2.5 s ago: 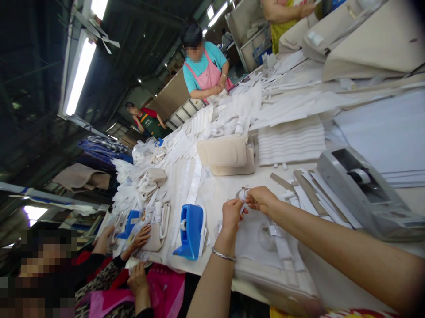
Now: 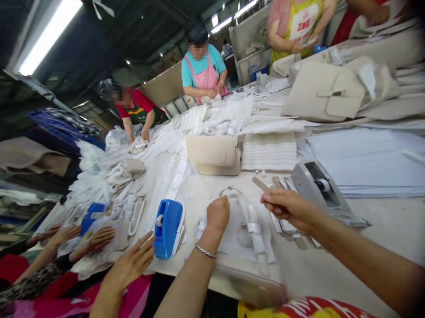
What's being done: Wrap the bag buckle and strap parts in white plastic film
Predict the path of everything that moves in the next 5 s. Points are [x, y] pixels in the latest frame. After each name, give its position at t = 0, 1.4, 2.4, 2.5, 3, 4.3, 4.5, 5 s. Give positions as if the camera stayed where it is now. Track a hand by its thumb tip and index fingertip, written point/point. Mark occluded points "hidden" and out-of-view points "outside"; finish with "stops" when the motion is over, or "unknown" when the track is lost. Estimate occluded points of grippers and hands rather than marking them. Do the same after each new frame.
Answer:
white film wrap on a strap tab: hidden [224, 204] [223, 213] [223, 214] [221, 213] [213, 213] [220, 207] [222, 216]
right hand: [264, 200]/[266, 205] [229, 200]/[233, 202] [224, 207]/[225, 207] [225, 207]/[225, 207] [230, 191]/[225, 189] [227, 206]/[215, 203] [235, 211]/[220, 203] [232, 202]/[230, 207]

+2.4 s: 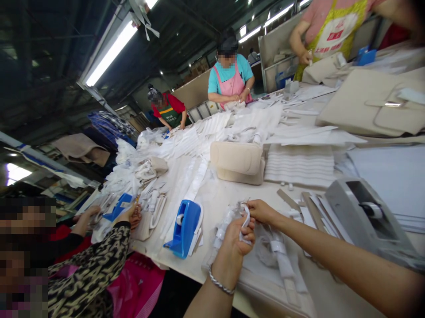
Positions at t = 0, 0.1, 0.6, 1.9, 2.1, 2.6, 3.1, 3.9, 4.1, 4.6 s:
white film wrap on a strap tab: [246, 222] [245, 223] [245, 221] [238, 220] [245, 215] [246, 225] [246, 231] [245, 220] [248, 224] [248, 224]
right hand: [245, 215]/[246, 216] [246, 216]/[246, 216] [254, 200]/[248, 198] [251, 215]/[239, 210] [259, 221]/[244, 211] [255, 212]/[253, 217] unknown

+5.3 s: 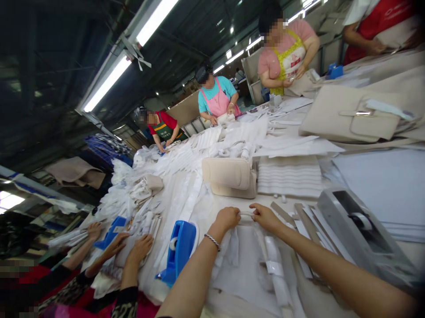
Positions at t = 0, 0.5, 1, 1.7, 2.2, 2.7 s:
beige bag with film-wrapped straps: [248, 278] [248, 278] [252, 298] [255, 311] [219, 206] [200, 150]
left hand: [240, 217]/[242, 216] [212, 235]/[215, 240] unknown
right hand: [255, 216]/[250, 208] [289, 245]/[286, 236] [298, 292]/[295, 283] outside/[291, 291] unknown

